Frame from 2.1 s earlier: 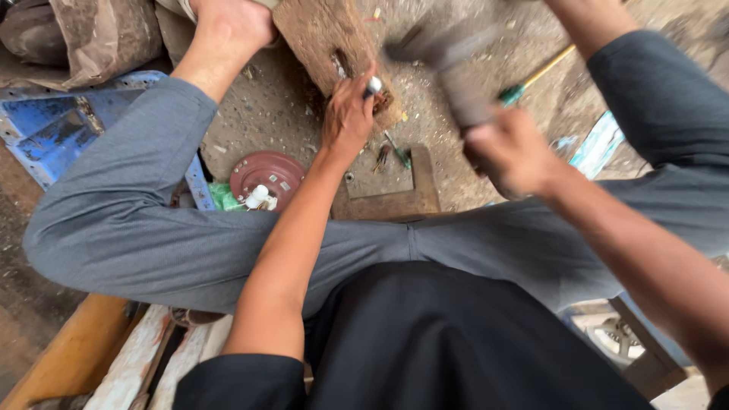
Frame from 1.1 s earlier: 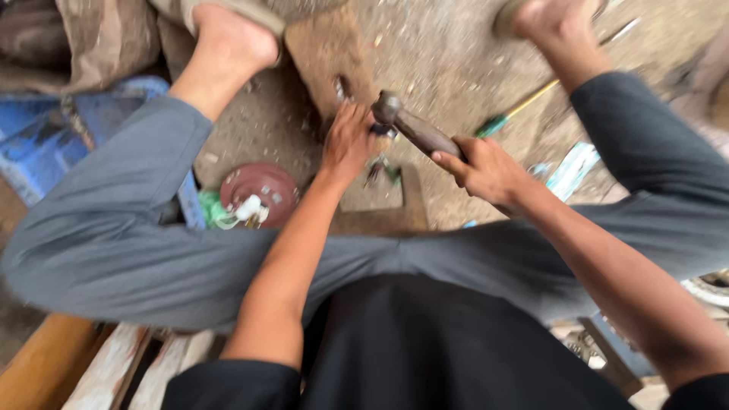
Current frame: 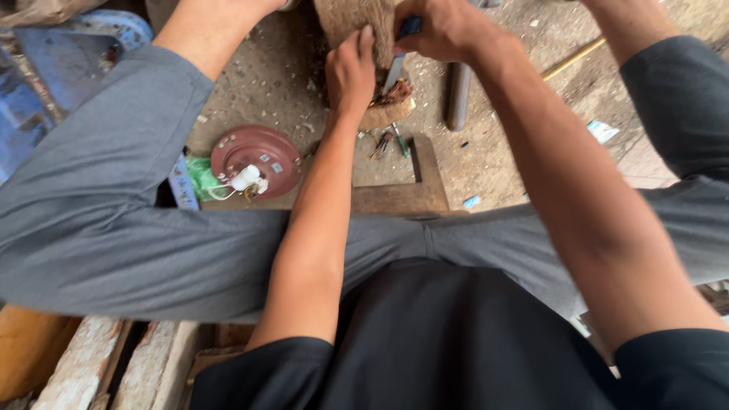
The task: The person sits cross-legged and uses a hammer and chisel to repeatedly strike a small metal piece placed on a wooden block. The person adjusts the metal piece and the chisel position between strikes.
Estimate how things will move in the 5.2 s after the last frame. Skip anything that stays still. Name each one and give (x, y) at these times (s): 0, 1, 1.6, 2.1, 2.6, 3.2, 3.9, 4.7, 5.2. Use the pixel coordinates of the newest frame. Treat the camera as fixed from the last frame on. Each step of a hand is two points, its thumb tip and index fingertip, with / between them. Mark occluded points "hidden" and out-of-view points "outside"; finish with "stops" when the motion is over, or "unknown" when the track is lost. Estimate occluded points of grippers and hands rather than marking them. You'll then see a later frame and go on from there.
blue-handled chisel blade: (402, 48) (432, 93) (417, 88) (485, 133) (464, 103) (462, 90) (428, 115) hidden hidden
round metal stator with copper windings: (390, 91) (384, 92) (388, 97) (375, 82) (362, 68) (360, 63) (371, 76) (359, 83) hidden
left hand: (369, 28)/(368, 39) (358, 40)/(362, 42) (358, 45)/(357, 58) unknown
right hand: (398, 48)/(399, 31) (439, 100)/(437, 90) (426, 85)/(427, 82) (491, 139)/(500, 134) (480, 117)/(482, 105) (472, 104)/(470, 93) (440, 125)/(426, 108) (393, 117)/(388, 96) (391, 95)/(385, 79)

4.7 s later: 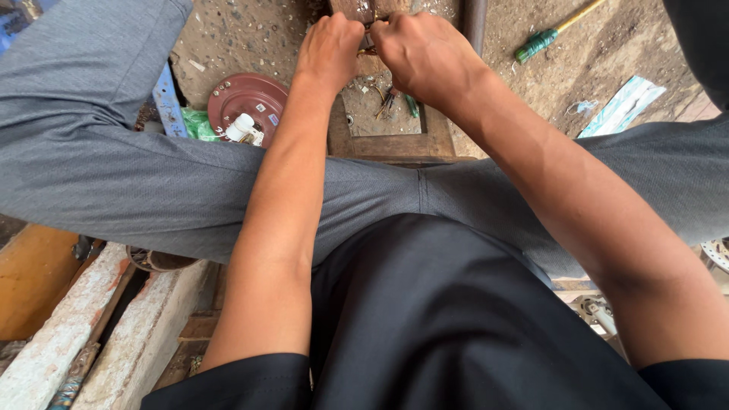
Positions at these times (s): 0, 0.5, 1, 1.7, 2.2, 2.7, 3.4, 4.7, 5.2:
wooden-handled hammer: (475, 14) (475, 14) (475, 14) (475, 14) outside outside outside outside outside
blue-handled chisel blade: hidden hidden hidden (347, 94) (363, 57) (376, 46) (372, 10) outside (344, 19)
round metal stator with copper windings: (367, 41) hidden hidden (369, 63) (381, 39) (392, 32) (388, 36) (381, 26) (372, 41)
left hand: (347, 48)/(353, 38) (374, 49)/(369, 44) (394, 44)/(380, 51) (359, 86)/(346, 54) (377, 53)/(362, 27) (390, 42)/(374, 22) (368, 31)/(361, 7) (356, 24)/outside (365, 23)/(361, 6)
right hand: (396, 62)/(391, 37) (394, 36)/(386, 17) (392, 49)/(386, 17) (438, 35)/(479, 28) outside (480, 91)/(500, 59) (465, 62)/(490, 55) outside (365, 12)/outside

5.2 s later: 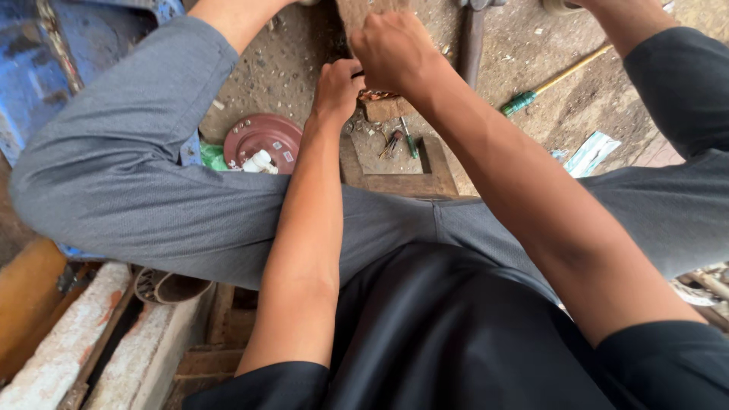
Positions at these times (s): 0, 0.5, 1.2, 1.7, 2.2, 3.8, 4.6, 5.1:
blue-handled chisel blade: (359, 74) hidden hidden (434, 107) (430, 116) hidden hidden (432, 49)
round metal stator with copper windings: (376, 91) (393, 80) (394, 80) (394, 90) (391, 99) hidden hidden (385, 78)
left hand: (371, 76)/(368, 61) (375, 88)/(372, 69) (380, 81)/(373, 61) (373, 103)/(367, 80) (374, 110)/(368, 90) unknown
right hand: (377, 70)/(379, 56) (392, 108)/(393, 106) (440, 85)/(430, 82) (448, 119)/(432, 102) (440, 131)/(429, 108) unknown

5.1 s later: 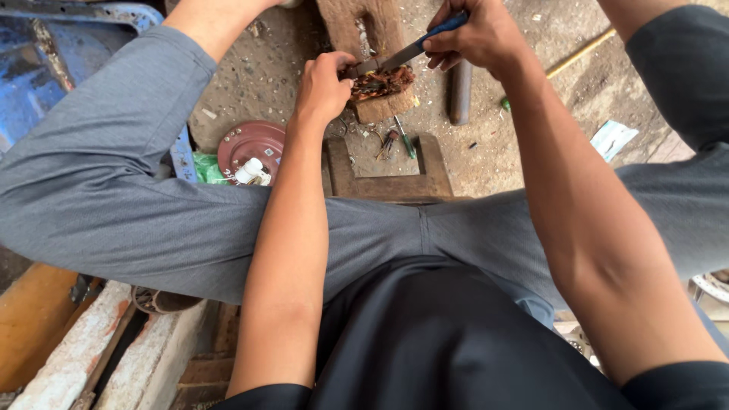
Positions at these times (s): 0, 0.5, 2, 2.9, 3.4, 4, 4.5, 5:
wooden-handled hammer: (461, 74) (461, 74) (461, 74) (456, 85) (507, 22) (467, 116) (484, 180) (473, 115)
blue-handled chisel blade: (421, 44) (422, 50) hidden (365, 148) (380, 119) (381, 107) (386, 100) (388, 92)
round metal stator with copper windings: (378, 77) (376, 76) (381, 88) (385, 121) (396, 99) (391, 84) (401, 88) hidden
left hand: (350, 81)/(352, 57) (344, 79)/(352, 53) (385, 76)/(381, 65) (366, 149)/(387, 113) (369, 115)/(396, 87) (372, 104)/(394, 77) (375, 101)/(398, 72) (374, 94)/(397, 73)

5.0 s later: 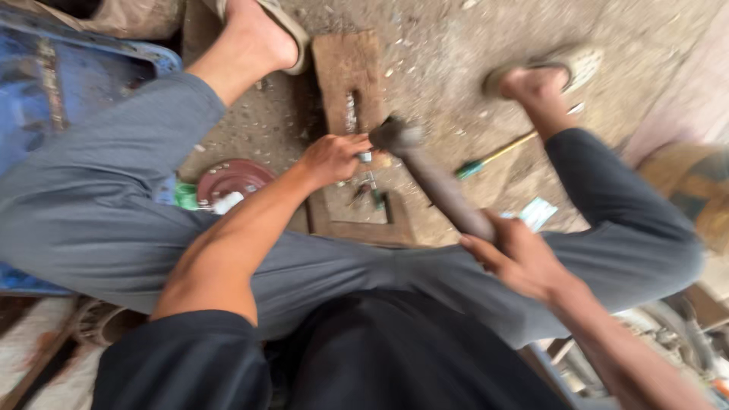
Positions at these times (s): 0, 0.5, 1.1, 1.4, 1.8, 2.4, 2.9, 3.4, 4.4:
wooden-handled hammer: (436, 184) (416, 191) (418, 196) (447, 196) (417, 193) (512, 193) (506, 187) (471, 151) (426, 153)
blue-handled chisel blade: (364, 155) (366, 154) (367, 154) (367, 153) (366, 139) (362, 117) (353, 113) (322, 122) (460, 180)
round metal stator with copper windings: hidden hidden hidden hidden hidden (363, 144) (356, 142) (352, 141) (354, 168)
left hand: (353, 155)/(374, 141) (354, 154)/(372, 141) (359, 155)/(366, 148) (362, 158)/(362, 153) (363, 165)/(371, 152) (373, 131)/(355, 125) (365, 119)/(349, 111) (333, 91)/(328, 100) (333, 180)/(339, 154)
right hand: (465, 243)/(471, 241) (452, 239)/(462, 234) (446, 249)/(457, 243) (450, 250)/(462, 244) (452, 241)/(464, 249) (507, 237)/(492, 253) (496, 228)/(481, 241) (464, 159)/(470, 175) (455, 174)/(454, 168)

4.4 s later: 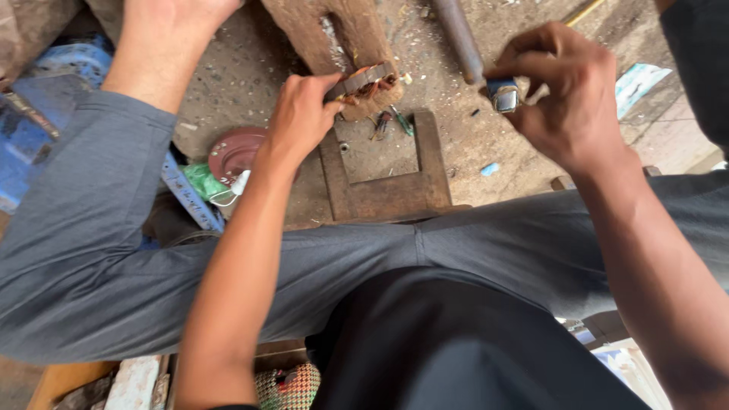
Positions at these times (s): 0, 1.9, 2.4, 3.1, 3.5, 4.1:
wooden-handled hammer: (456, 28) (456, 28) (456, 28) (456, 28) (456, 28) outside
blue-handled chisel blade: (502, 93) hidden hidden hidden hidden (357, 89)
round metal stator with copper windings: (362, 83) hidden hidden hidden hidden (376, 73)

